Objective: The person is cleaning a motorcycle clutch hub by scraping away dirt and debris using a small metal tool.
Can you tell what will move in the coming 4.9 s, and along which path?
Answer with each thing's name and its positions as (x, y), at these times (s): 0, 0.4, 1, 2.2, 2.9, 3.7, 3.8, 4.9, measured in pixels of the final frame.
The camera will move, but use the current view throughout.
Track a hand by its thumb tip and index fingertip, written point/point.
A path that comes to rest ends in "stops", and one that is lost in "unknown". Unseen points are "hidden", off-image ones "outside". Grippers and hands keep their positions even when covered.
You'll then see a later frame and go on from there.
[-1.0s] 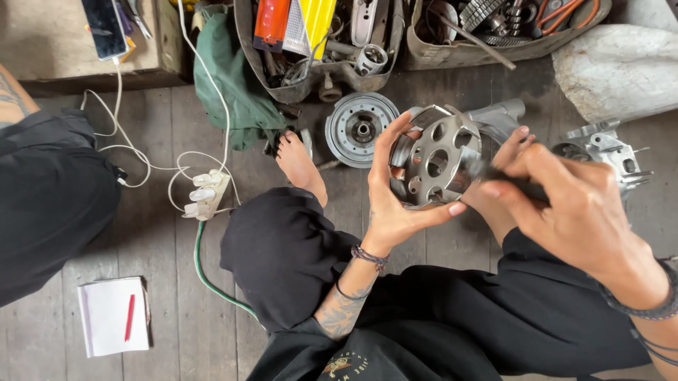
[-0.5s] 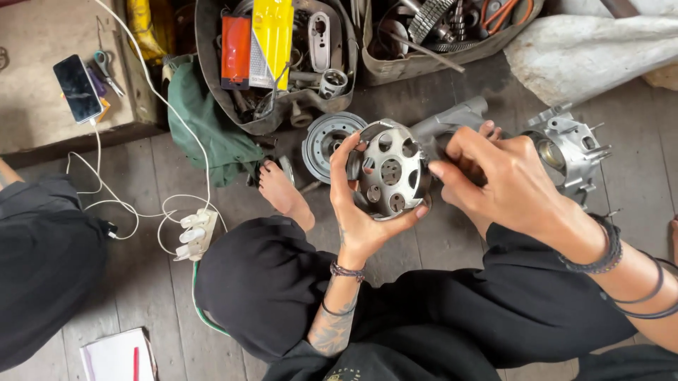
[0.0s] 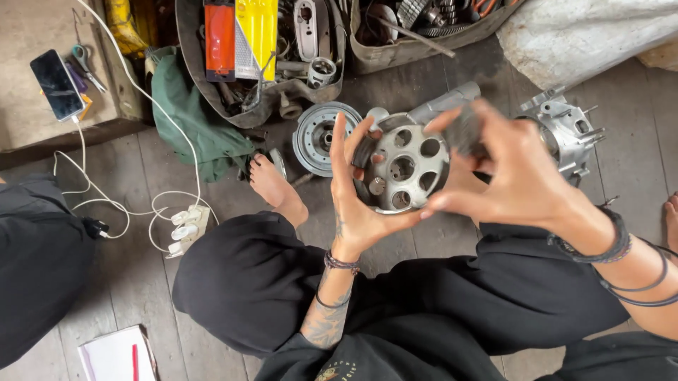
round metal clutch hub with holes: (402, 167) (424, 155) (424, 149) (411, 171) (412, 178) (417, 177) (414, 175) (398, 167)
small dark-handled wire brush: (464, 131) (512, 184) (466, 165) (437, 207) (437, 201) (432, 192) (414, 212) (433, 170)
left hand: (428, 210)/(340, 117) (450, 203)/(336, 121) (369, 136)/(414, 88) (390, 186)/(421, 138) (371, 174)/(387, 176) (383, 172)/(423, 138) (376, 168)/(413, 133) (368, 167)/(395, 129)
right hand: (435, 187)/(438, 132) (449, 167)/(478, 160) (470, 183)/(478, 157) (444, 222)/(466, 226) (449, 213)/(460, 230) (444, 199)/(449, 216) (431, 215)/(444, 232) (447, 183)/(453, 208)

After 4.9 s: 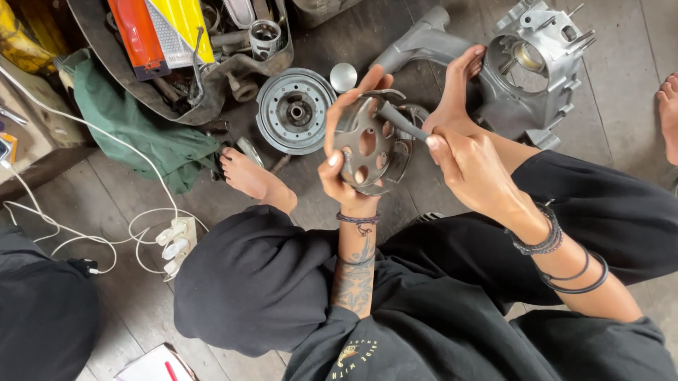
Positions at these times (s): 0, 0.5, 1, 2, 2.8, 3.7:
round metal clutch hub with holes: (372, 143) (370, 145) (371, 144) (398, 157) (390, 155) (389, 155)
small dark-handled wire brush: (413, 129) (410, 136) (426, 159) (435, 173) (417, 190) (408, 189)
left hand: (337, 151)/(358, 97) (334, 155)/(355, 100) (320, 140)/(353, 97) (371, 152)/(413, 116) (345, 153)/(385, 117) (337, 153)/(374, 112)
right hand: (431, 142)/(443, 166) (427, 152)/(440, 181) (432, 161)/(440, 180) (451, 178)/(464, 180) (437, 188)/(455, 188) (427, 183)/(448, 182)

